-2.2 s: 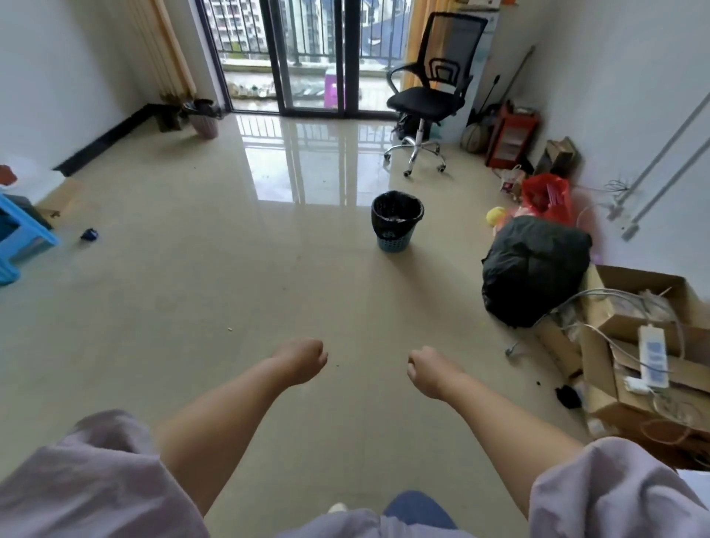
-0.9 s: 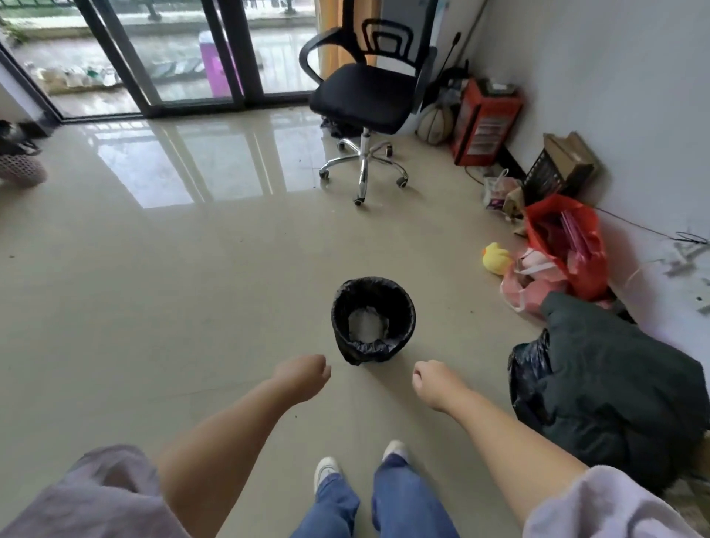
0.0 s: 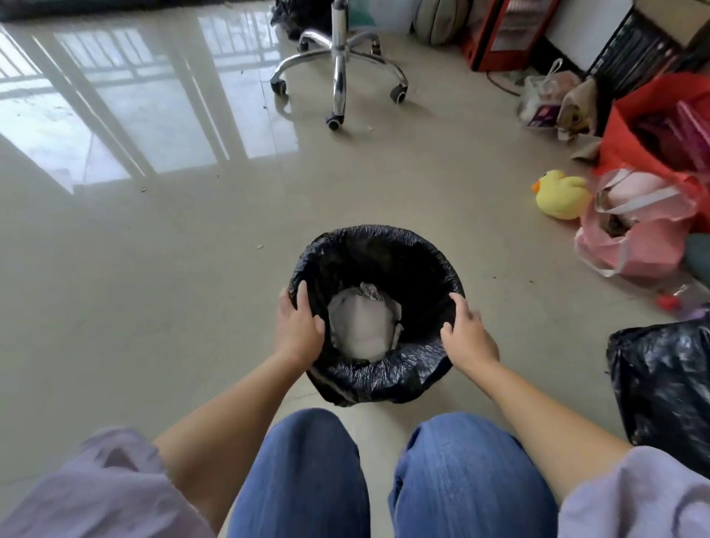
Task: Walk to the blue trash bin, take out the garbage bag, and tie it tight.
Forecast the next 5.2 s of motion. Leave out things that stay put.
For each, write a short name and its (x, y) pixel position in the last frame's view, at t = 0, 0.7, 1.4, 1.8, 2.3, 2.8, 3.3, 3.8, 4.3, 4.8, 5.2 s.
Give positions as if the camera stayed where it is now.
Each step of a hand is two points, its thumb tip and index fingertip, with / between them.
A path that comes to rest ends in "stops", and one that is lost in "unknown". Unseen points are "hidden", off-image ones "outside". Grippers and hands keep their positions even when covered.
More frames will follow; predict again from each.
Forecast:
black garbage bag: (375, 314) (364, 308) (363, 314) (365, 313) (371, 311) (371, 307) (364, 299) (359, 297) (371, 295) (370, 315) (377, 328)
left hand: (314, 314)/(300, 282) (292, 302)/(299, 329) (302, 338)/(305, 354) (322, 321)/(332, 327) (382, 334)/(402, 349) (300, 294)/(312, 296) (347, 297)/(365, 283) (335, 281)/(344, 284) (337, 260)/(350, 250) (347, 258)/(341, 250) (380, 285)/(393, 289)
right hand: (449, 323)/(452, 296) (438, 325)/(450, 318) (433, 322)/(429, 336) (423, 338)/(417, 351) (423, 342)/(410, 365) (461, 300)/(467, 303) (405, 285)/(395, 271) (397, 316)/(368, 298) (429, 298)/(403, 291) (404, 316)/(375, 306) (408, 296)/(389, 292)

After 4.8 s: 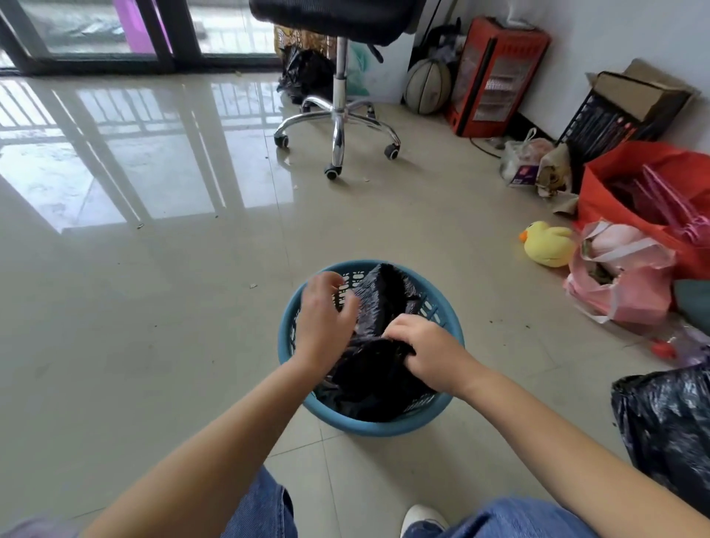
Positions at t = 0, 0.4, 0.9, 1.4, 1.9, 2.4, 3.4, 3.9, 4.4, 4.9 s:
black garbage bag: (374, 349) (382, 363) (375, 348) (428, 218) (406, 337) (394, 399) (384, 362) (387, 356) (402, 363) (398, 403)
blue mesh trash bin: (371, 348) (371, 348) (371, 347) (296, 309) (275, 296) stops
left hand: (351, 288)/(344, 280) (384, 318)/(397, 322) (304, 336)/(284, 309) (242, 342)/(233, 323) (233, 334)/(222, 335) (382, 345)/(395, 366) (314, 275)/(311, 270) (314, 270)/(350, 227) (361, 285)/(379, 287) (408, 314)/(399, 259)
right hand: (409, 351)/(378, 341) (413, 329)/(394, 323) (397, 301)/(390, 295) (483, 125)/(474, 121) (430, 283)/(422, 268) (394, 352)/(394, 345) (489, 273)/(456, 289) (498, 267)/(508, 248) (462, 246)/(452, 239) (416, 288)/(412, 333)

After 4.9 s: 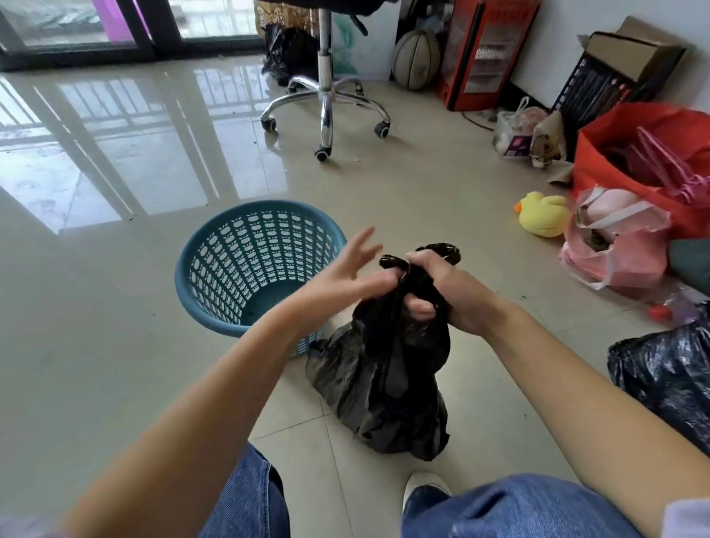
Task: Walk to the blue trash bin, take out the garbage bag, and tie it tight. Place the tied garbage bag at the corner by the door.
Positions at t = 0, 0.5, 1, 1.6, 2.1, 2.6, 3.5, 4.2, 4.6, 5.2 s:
black garbage bag: (388, 366) (383, 380) (382, 387) (371, 394) (388, 384) (387, 404) (445, 315) hidden hidden hidden
left hand: (395, 279)/(384, 227) (380, 313)/(389, 322) (369, 312)/(368, 323) (268, 380)/(260, 384) (306, 370)/(315, 375) (382, 352)/(388, 341) (420, 260)/(405, 274) unknown
right hand: (402, 253)/(398, 296) (411, 321)/(419, 333) (390, 305)/(380, 315) (509, 347)/(516, 347) (463, 273)/(465, 272) (376, 354)/(384, 359) (458, 260)/(462, 271) unknown

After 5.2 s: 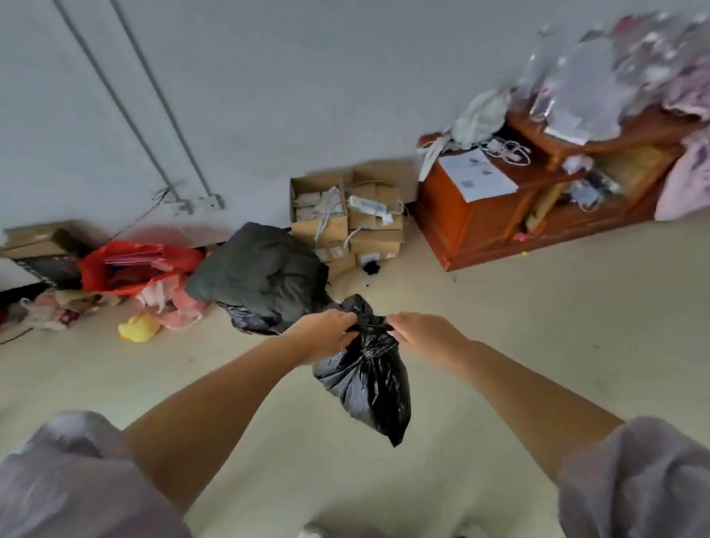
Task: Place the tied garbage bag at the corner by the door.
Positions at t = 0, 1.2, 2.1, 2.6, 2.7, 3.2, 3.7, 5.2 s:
black garbage bag: (368, 372) outside outside outside outside outside outside outside
left hand: (357, 329)/(348, 327) outside outside outside outside outside outside outside
right hand: (389, 328)/(389, 321) outside outside outside outside outside outside outside

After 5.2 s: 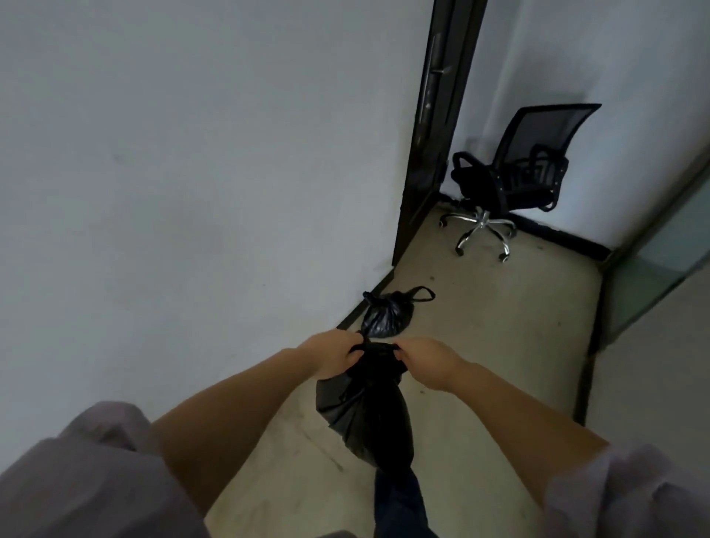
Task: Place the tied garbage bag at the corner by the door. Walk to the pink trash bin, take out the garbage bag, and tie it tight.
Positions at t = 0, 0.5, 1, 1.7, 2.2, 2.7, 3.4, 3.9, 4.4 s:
black garbage bag: (368, 408) (381, 349) (354, 354) (348, 362) (348, 362) (348, 362) (348, 362) hidden hidden
left hand: (359, 348)/(352, 353) (336, 293)/(335, 284) (299, 296)/(297, 294) (296, 291)/(294, 291) (311, 283)/(313, 280) (276, 276)/(276, 278) (223, 416)/(223, 419) outside unknown
right hand: (398, 349)/(403, 361) (364, 293)/(367, 303) (352, 312)/(353, 316) (348, 324)/(350, 315) (370, 256)/(371, 257) (332, 248)/(336, 254) (252, 355)/(251, 359) outside outside

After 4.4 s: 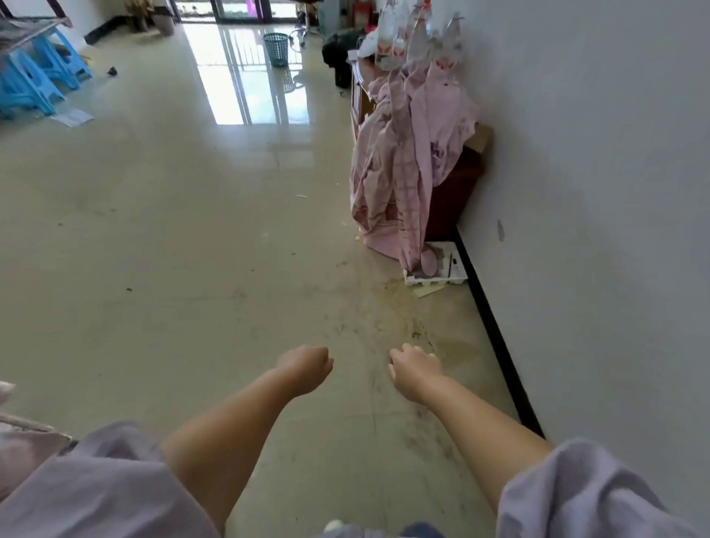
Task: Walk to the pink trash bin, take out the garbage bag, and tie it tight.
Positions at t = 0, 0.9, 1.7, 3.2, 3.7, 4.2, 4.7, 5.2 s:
left hand: (330, 354)/(320, 363) (272, 189)/(268, 201) (246, 93)/(243, 102) (226, 14)/(226, 21) outside/(206, 2) outside outside outside
right hand: (392, 361)/(397, 358) (305, 189)/(311, 196) (274, 88)/(279, 94) (244, 15)/(246, 20) outside/(225, 3) outside outside outside

